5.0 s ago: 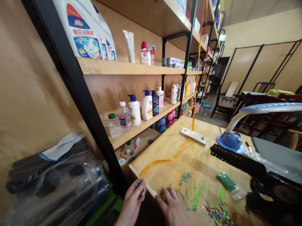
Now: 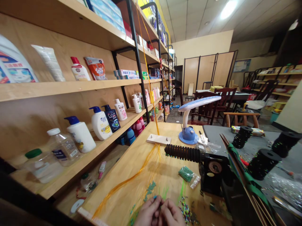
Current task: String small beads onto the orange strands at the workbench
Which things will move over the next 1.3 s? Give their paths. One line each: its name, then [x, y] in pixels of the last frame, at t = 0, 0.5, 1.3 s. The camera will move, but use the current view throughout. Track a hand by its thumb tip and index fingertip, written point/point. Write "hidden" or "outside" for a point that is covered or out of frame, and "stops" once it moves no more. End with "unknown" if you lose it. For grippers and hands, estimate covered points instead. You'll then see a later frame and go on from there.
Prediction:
thin green beading strand: [160, 203] [160, 201] [152, 191]
left hand: [159, 195]/[161, 202] [160, 194]/[160, 199] [152, 186]/[152, 192]
right hand: [163, 202]/[161, 215] [161, 202]/[157, 207] [151, 193]/[154, 201]

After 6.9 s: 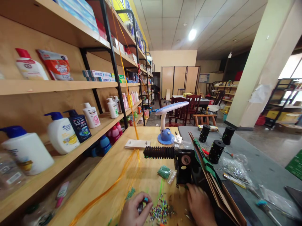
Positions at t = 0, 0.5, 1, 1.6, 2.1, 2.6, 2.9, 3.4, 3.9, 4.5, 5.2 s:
thin green beading strand: [147, 202] [156, 200] [157, 200] [157, 200] [157, 200] [157, 200] [157, 198] [158, 198] [158, 198] [159, 197] [157, 198]
small dark green lighter: hidden [168, 200] [166, 201] [164, 201] [165, 201] [165, 201] [166, 199] [165, 199] [165, 200] [165, 200] [174, 194]
left hand: [153, 200]/[151, 206] [156, 202]/[155, 207] [155, 203]/[155, 207] [155, 202]/[156, 207] stops
right hand: [191, 192]/[184, 186] [170, 187]/[165, 208] unknown

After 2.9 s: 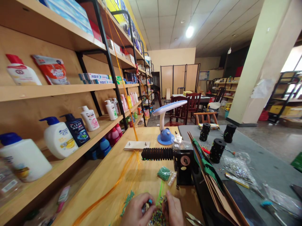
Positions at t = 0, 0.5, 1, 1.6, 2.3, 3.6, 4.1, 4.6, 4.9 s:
thin green beading strand: [156, 202] [157, 201] [157, 202] [158, 201] [155, 201] [154, 203] [150, 205] [147, 206] [147, 206]
small dark green lighter: [165, 203] [164, 203] [165, 203] [165, 204] [174, 197] [182, 196] stops
left hand: [155, 205]/[155, 210] [155, 205]/[156, 209] [155, 205]/[156, 209] [155, 204]/[156, 209] [156, 204]/[155, 209] [154, 205]/[153, 209] [148, 202]/[149, 208] [149, 205]/[145, 216] [148, 204]/[146, 213]
right hand: [166, 189]/[164, 207] [166, 191]/[164, 206] [167, 191]/[162, 203] [168, 191]/[164, 206] [173, 187]/[171, 198] [163, 197]/[161, 193] [157, 197]/[158, 202] [147, 201]/[150, 207] [147, 201]/[151, 207]

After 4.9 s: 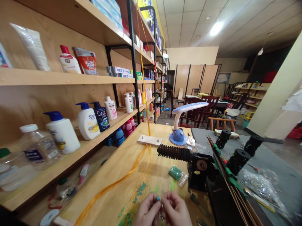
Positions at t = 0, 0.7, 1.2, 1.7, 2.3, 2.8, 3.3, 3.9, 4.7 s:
thin green beading strand: [160, 201] [160, 201] [160, 201] [160, 202] [161, 203] [153, 195] [154, 192] [152, 186] [151, 186]
left hand: [163, 200]/[159, 207] [159, 197]/[157, 202] [160, 197]/[158, 202] [160, 199]/[158, 204] [162, 201]/[161, 208] [156, 185]/[156, 190] [154, 184]/[153, 185] [155, 174]/[152, 180] [152, 169]/[149, 175]
right hand: [162, 196]/[163, 203] [161, 202]/[161, 196] [161, 202]/[161, 195] [161, 201]/[161, 194] [166, 198]/[161, 193] [154, 201]/[155, 210] [162, 192]/[160, 200] [155, 184]/[154, 191] [154, 188]/[154, 195]

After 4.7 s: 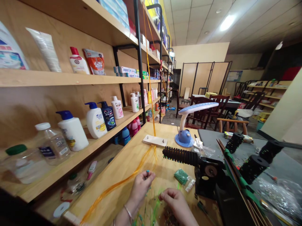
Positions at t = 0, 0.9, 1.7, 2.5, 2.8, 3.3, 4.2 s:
thin green beading strand: [156, 190] [151, 198] [157, 200] [152, 200] [156, 201] stops
left hand: [157, 172]/[154, 178] [141, 196]/[142, 199] [144, 195]/[148, 198] [150, 193]/[146, 195] [154, 196]/[151, 197] [155, 195]/[152, 198] [158, 197]/[155, 195]
right hand: [159, 192]/[159, 199] [160, 192]/[164, 200] [160, 193]/[163, 201] [159, 196]/[159, 204] stops

